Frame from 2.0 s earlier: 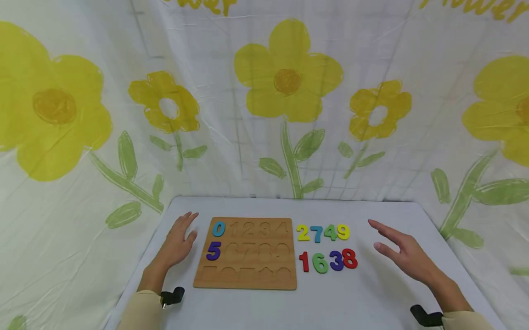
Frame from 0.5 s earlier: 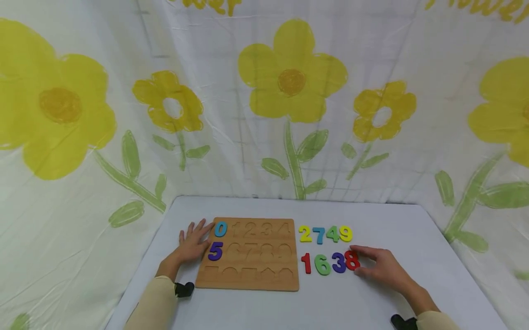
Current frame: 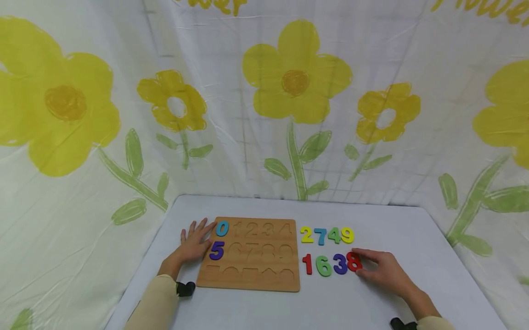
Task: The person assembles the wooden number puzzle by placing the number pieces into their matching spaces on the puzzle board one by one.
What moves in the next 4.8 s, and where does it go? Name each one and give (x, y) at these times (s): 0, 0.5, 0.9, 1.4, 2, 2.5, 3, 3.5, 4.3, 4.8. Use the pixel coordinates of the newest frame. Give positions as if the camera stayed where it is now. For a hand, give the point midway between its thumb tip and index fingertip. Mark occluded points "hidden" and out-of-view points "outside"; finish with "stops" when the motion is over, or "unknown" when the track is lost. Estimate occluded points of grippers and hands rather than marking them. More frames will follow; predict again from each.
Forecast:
red number 8: (355, 262) (359, 259) (355, 255) (338, 249) (305, 245) (282, 245) (269, 249) stops
right hand: (350, 262) (356, 260) (352, 254) (336, 249) (302, 245) (279, 245) (265, 249) (262, 252) (273, 244) (295, 239)

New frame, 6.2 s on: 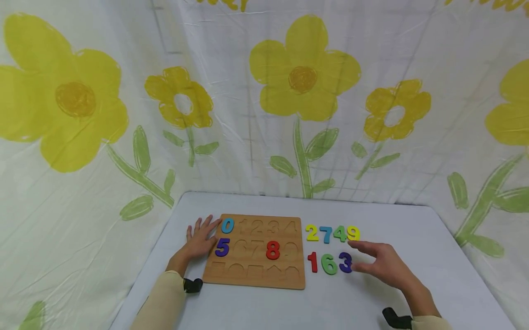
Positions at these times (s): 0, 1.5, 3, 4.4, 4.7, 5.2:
purple number 3: (345, 262) (349, 261) (313, 222) (276, 222) (274, 224) (273, 228)
right hand: (345, 256) (344, 261) (310, 223) (272, 221) (269, 225) (267, 227)

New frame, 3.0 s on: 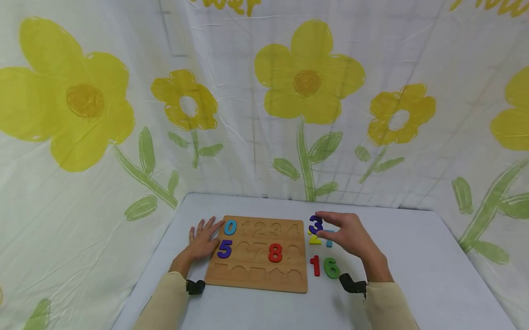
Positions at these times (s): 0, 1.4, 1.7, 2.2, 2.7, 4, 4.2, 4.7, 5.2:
purple number 3: (316, 225) (279, 224) (277, 227) stops
right hand: (312, 226) (274, 223) (272, 227) (270, 230) (272, 229) (325, 251) (330, 258) (330, 266) (328, 268)

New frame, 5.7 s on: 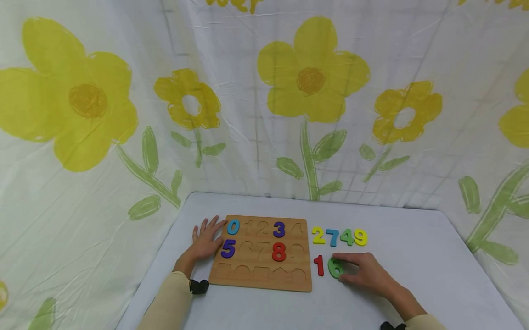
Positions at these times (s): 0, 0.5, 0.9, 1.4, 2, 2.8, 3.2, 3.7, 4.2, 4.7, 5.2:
green number 6: (336, 268) (332, 256) (312, 245) (281, 231) (255, 225) (245, 246) stops
right hand: (331, 268) (329, 258) (309, 246) (278, 232) (251, 225) (239, 246) (239, 249) (246, 244) (264, 242) (287, 242) (311, 251)

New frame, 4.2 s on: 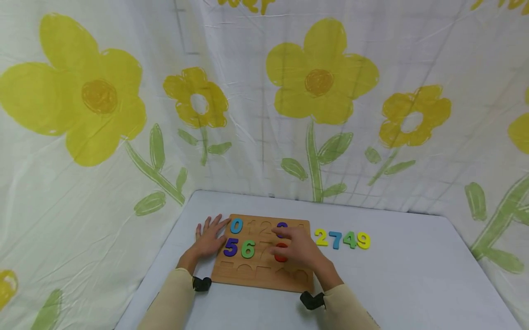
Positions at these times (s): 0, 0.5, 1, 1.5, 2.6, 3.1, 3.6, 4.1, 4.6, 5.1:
red number 1: (322, 268) (322, 268) (322, 268) (322, 268) (322, 266) (310, 247) (282, 226) (263, 218) (254, 216) (252, 224)
right hand: (267, 241) (291, 242) (314, 252) (319, 262) (318, 266) (307, 247) (278, 227) (259, 217) (249, 216) (247, 222)

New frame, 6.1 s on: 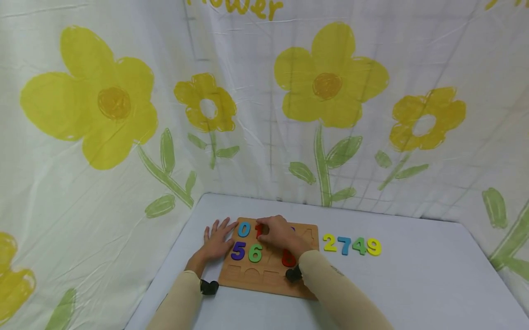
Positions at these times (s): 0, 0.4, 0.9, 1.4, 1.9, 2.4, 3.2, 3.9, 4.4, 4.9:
right hand: (253, 230) (260, 225) (286, 226) (317, 233) (348, 240) (374, 248) (377, 249) (373, 246) stops

